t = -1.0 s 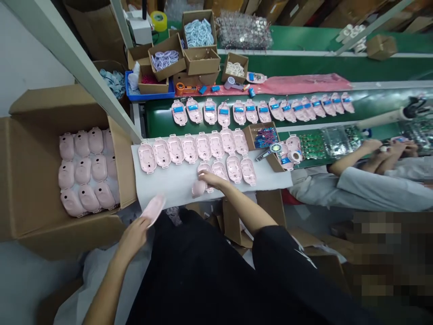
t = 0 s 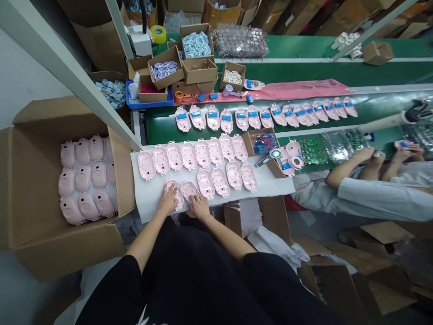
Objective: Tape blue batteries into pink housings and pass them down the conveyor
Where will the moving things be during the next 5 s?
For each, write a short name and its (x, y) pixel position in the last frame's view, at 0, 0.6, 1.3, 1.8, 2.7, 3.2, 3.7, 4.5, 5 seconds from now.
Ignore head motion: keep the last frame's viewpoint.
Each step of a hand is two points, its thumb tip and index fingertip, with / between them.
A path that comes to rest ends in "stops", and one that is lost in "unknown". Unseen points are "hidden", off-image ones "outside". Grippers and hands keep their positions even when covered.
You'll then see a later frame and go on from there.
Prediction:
pink housing: (191, 194) (192, 184) stops
pink housing: (104, 202) (104, 202) (104, 204) (77, 214) (138, 218) (160, 194) (160, 191) stops
pink housing: hidden (118, 201) (120, 201) (118, 202) (147, 168) (195, 196) (147, 207) (149, 206) (141, 194)
left hand: (176, 199)/(177, 187) (178, 197)/(181, 184) (106, 198)/(100, 194) (78, 215)/(76, 212) (135, 230)/(140, 231) (157, 209)/(163, 206) (135, 208)/(146, 207) (148, 215)/(148, 216) (144, 202)/(149, 207)
right hand: (190, 204)/(191, 196) (185, 191)/(191, 183) (108, 198)/(110, 200) (113, 204)/(115, 203) (138, 181)/(141, 179) (194, 202)/(196, 199) (153, 208)/(151, 210) (158, 185)/(157, 180) (222, 225)/(226, 229)

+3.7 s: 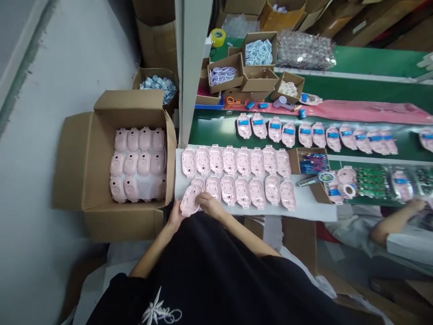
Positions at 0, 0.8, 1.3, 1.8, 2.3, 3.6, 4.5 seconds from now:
pink housing: (191, 200) (189, 199) (183, 187) (188, 188) stops
white tape roll: (348, 190) (348, 190) (348, 190) (348, 190) (352, 183) (314, 207) (301, 174)
left hand: (181, 199)/(187, 200) (188, 208)/(186, 208) (186, 195)/(187, 201) (231, 206)/(226, 213) (358, 199)/(352, 197) (346, 221)/(327, 203) (355, 170)/(332, 171)
right hand: (198, 203)/(196, 204) (205, 183)/(203, 178) (259, 236)/(264, 240) (320, 218)/(311, 224) (362, 186)/(375, 182) (383, 215)/(367, 215) (345, 201)/(339, 210)

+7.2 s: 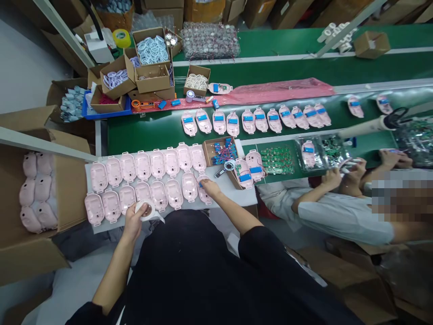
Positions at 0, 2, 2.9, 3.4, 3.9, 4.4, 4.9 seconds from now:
white tape roll: (143, 210) hidden (164, 210) (143, 207) (142, 210) (157, 189) (162, 185)
blue battery: hidden (220, 150) (179, 202) (197, 174) (185, 183) (188, 181) (188, 181)
right hand: (204, 185)/(200, 183) (213, 154)/(221, 145) (174, 214)/(175, 195) (194, 177)/(195, 168) (190, 184)/(183, 180) (170, 193)/(167, 190) (210, 158)/(209, 158)

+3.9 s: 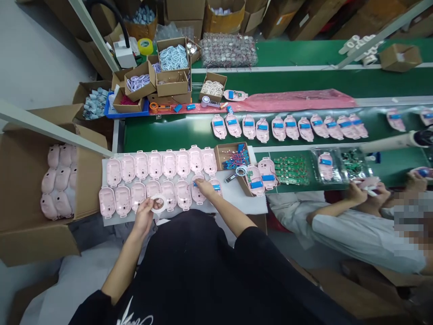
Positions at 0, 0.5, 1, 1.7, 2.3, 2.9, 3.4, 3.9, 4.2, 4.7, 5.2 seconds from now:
white tape roll: (157, 204) (172, 186) (178, 182) (173, 194) (167, 200) (150, 202) (126, 214) (133, 212) (163, 202) hidden hidden
blue battery: hidden hidden hidden (207, 188) (179, 199) (186, 180) (180, 189) (180, 189) (181, 189) (184, 190) (185, 189)
left hand: (154, 199)/(156, 206) (171, 188)/(170, 187) (176, 179)/(173, 174) (178, 194)/(176, 186) (172, 201)/(172, 192) (147, 199)/(145, 196) (124, 209)/(122, 207) (133, 207)/(133, 204) (165, 198)/(164, 195) (185, 197)/(182, 189) (184, 193)/(181, 189)
right hand: (200, 186)/(194, 182) (183, 192)/(179, 189) (223, 162)/(222, 161) (211, 177)/(207, 182) (177, 208)/(176, 192) (180, 187)/(188, 177) (185, 192)/(178, 188) (186, 191)/(180, 184) (193, 189)/(188, 185) (193, 188)/(190, 187) (195, 189)/(191, 188)

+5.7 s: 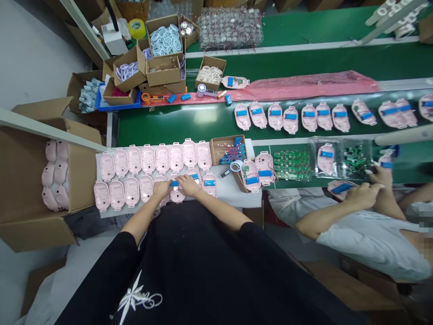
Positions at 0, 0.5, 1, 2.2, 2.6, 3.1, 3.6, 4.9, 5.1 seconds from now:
white tape roll: hidden hidden hidden hidden (153, 190) (141, 178) (142, 190) (138, 176) (137, 179)
left hand: (172, 188)/(172, 182) (172, 201)/(171, 192) (174, 200)/(171, 195) (174, 198)/(172, 193) (150, 185)/(157, 180) (137, 184)/(134, 171) (134, 196)/(137, 178) (134, 179)/(136, 179) (129, 182)/(135, 173)
right hand: (179, 189)/(176, 180) (176, 186)/(172, 182) (177, 188)/(173, 187) (180, 184)/(181, 180) (165, 193)/(162, 196) (176, 204)/(179, 209) (233, 169)/(231, 160) (194, 198)/(182, 204) (195, 213)/(189, 214)

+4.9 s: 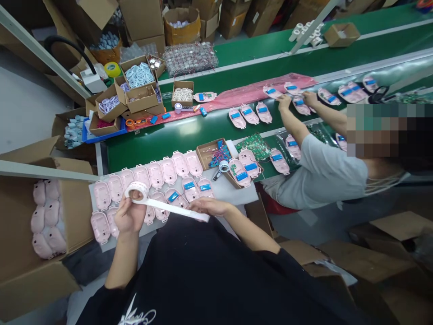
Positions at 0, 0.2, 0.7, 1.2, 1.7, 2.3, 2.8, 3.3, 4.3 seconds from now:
white tape roll: (137, 193) (137, 196) (166, 212) (167, 215) (169, 218) (152, 203) (145, 213) (136, 225) (158, 218)
left hand: (133, 197)/(136, 197) (129, 200)/(133, 191) (169, 215)/(173, 203) (170, 221)/(173, 203) (172, 219)/(176, 206) (147, 199)/(150, 192) unknown
right hand: (192, 202)/(183, 212) (195, 216)/(191, 219) (192, 211)/(190, 215) (169, 218)/(171, 221) (175, 215)/(177, 220) (186, 209)/(185, 215) (203, 167)/(204, 169) (208, 157)/(213, 159) (164, 227)/(156, 209)

